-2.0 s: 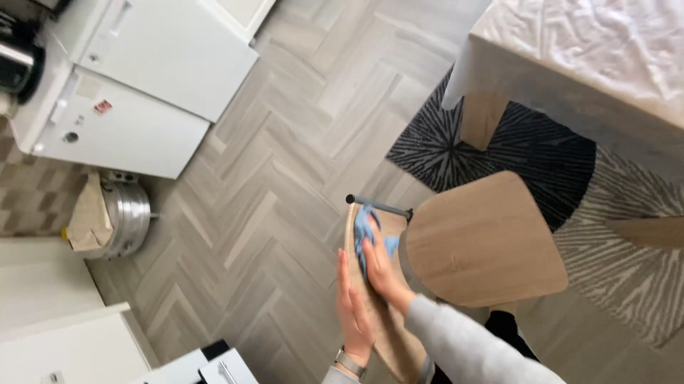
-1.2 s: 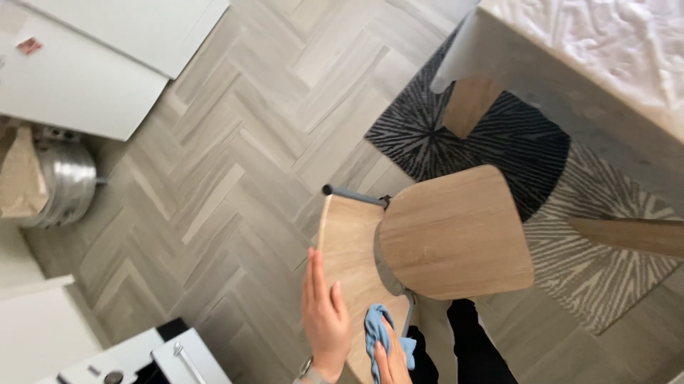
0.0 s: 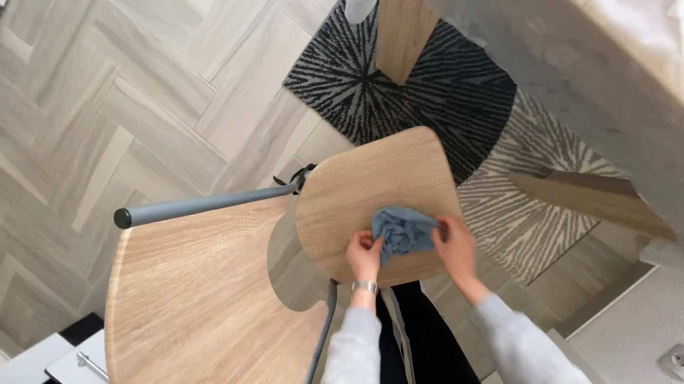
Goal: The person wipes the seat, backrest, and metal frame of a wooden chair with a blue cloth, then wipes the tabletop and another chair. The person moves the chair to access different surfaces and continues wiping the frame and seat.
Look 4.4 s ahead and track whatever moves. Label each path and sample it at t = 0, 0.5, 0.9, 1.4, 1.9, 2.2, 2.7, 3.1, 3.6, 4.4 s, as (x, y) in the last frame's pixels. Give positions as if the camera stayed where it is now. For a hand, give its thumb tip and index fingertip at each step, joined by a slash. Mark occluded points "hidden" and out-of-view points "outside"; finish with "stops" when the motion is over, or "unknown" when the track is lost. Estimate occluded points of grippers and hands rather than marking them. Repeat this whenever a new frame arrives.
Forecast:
blue cloth: (404, 231) (393, 208) (384, 164) (329, 238) (389, 234) (400, 180) (403, 254) (350, 245) (356, 182) (411, 160)
left hand: (378, 241)/(370, 237) (414, 226)/(421, 201) (397, 182)/(394, 153) (368, 241)/(346, 224) (411, 246)/(395, 227) (432, 197)/(425, 171) (409, 285)/(412, 272) (363, 254)/(346, 240) (364, 191)/(355, 174) (430, 175)/(436, 150)
right hand: (437, 229)/(441, 219) (417, 217)/(441, 197) (382, 150)/(406, 124) (302, 243)/(297, 212) (396, 233)/(391, 206) (421, 174)/(422, 148) (407, 277)/(420, 250) (351, 251)/(346, 219) (351, 177)/(350, 150) (434, 153)/(443, 128)

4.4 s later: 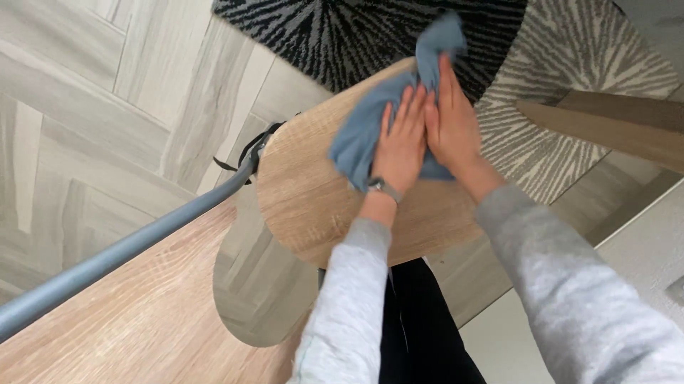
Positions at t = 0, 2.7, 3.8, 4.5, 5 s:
blue cloth: (398, 115) outside outside outside outside
wooden chair with gray metal frame: (297, 192) (490, 191) (675, 163) hidden hidden
left hand: (425, 132)/(432, 95) (551, 282)/(443, 217) unknown
right hand: (431, 102)/(442, 61) outside outside unknown

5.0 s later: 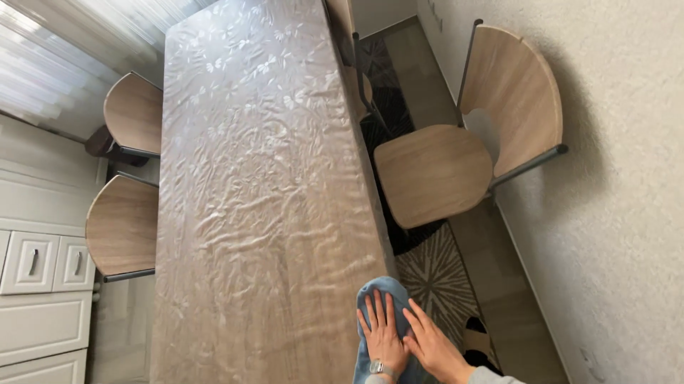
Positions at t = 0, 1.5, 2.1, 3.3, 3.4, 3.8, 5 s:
blue cloth: (385, 320) (332, 128) (381, 223) (417, 135) (407, 141) (401, 190) (397, 193)
left hand: (412, 324)/(388, 293) (345, 117)/(334, 98) (392, 222)/(387, 218) (422, 154)/(417, 144) (413, 159)/(405, 150) (423, 209)/(409, 206) (407, 212)/(393, 201)
right hand: (404, 336)/(401, 309) (324, 132)/(320, 115) (396, 228)/(388, 221) (418, 137)/(423, 130) (410, 145)/(410, 135) (401, 197)/(391, 185) (396, 201)/(384, 192)

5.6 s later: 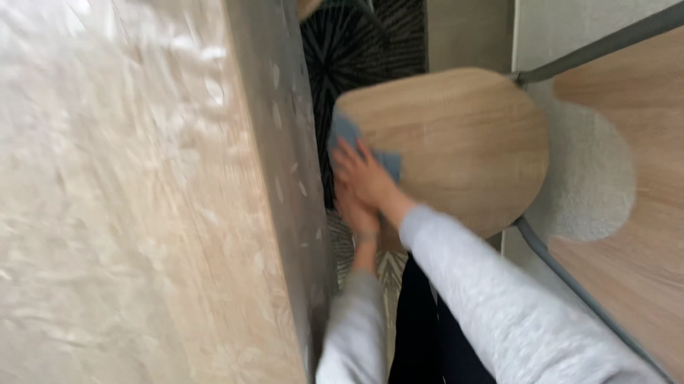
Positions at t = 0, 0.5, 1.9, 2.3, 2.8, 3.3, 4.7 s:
blue cloth: (358, 153) (426, 219) (516, 117) (522, 120) (416, 112) (529, 164) (592, 293)
left hand: (356, 184)/(338, 173) (416, 247)/(402, 230) (472, 112)/(473, 85) (461, 128)/(475, 93) (397, 179)/(387, 162) (433, 245)/(425, 231) (643, 333)/(633, 290)
right hand: (347, 181)/(338, 166) (424, 249)/(420, 230) (488, 85)/(493, 58) (502, 153)/(515, 117) (370, 140)/(380, 91) (499, 190)/(516, 166) outside

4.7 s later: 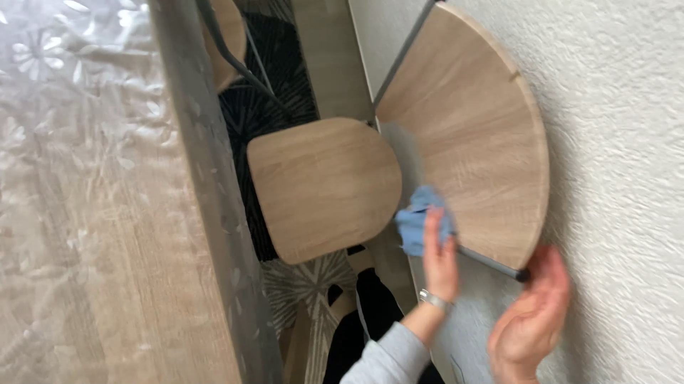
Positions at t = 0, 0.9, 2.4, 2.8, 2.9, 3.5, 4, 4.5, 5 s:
blue cloth: (421, 222) (438, 131) (478, 198) (422, 185) (422, 186) (402, 108) (418, 68) (389, 106) (450, 13)
left hand: (449, 237)/(438, 213) (470, 148)/(457, 119) (521, 253)/(528, 212) (444, 204)/(440, 178) (438, 199)/(429, 175) (403, 108)/(393, 93) (429, 73)/(423, 50) (382, 115)/(387, 107) (485, 17)/(482, 9)
right hand: (559, 289)/(556, 252) (491, 142)/(502, 86) (488, 134)/(500, 85) (482, 141)/(499, 90) (478, 144)/(500, 91) (461, 152)/(494, 88) (460, 150)/(496, 86) (443, 145)/(485, 78) (454, 151)/(506, 76)

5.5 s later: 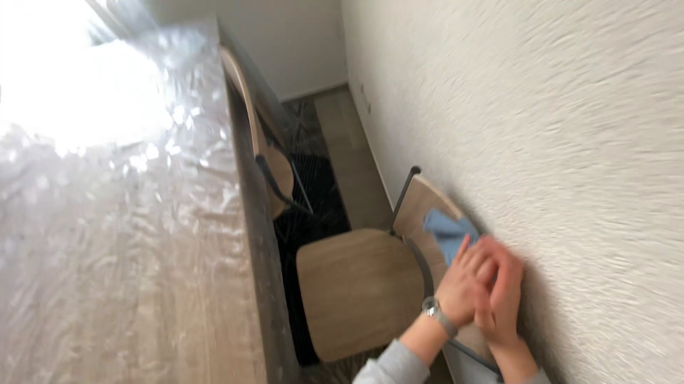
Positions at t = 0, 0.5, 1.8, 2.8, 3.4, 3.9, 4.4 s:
blue cloth: (451, 234) (483, 327) (498, 336) outside outside outside outside
wooden chair with gray metal frame: (404, 279) (404, 279) (404, 271) (329, 307) (331, 331) (319, 338) (355, 325)
left hand: (498, 283)/(501, 260) outside/(517, 381) (435, 248)/(434, 259) (338, 307)/(346, 318) (359, 321)/(317, 302) (330, 352)/(309, 318) (375, 348)/(366, 368)
right hand: (480, 291)/(488, 246) outside (503, 317)/(515, 298) outside/(361, 345) outside/(363, 379) outside outside/(390, 368)

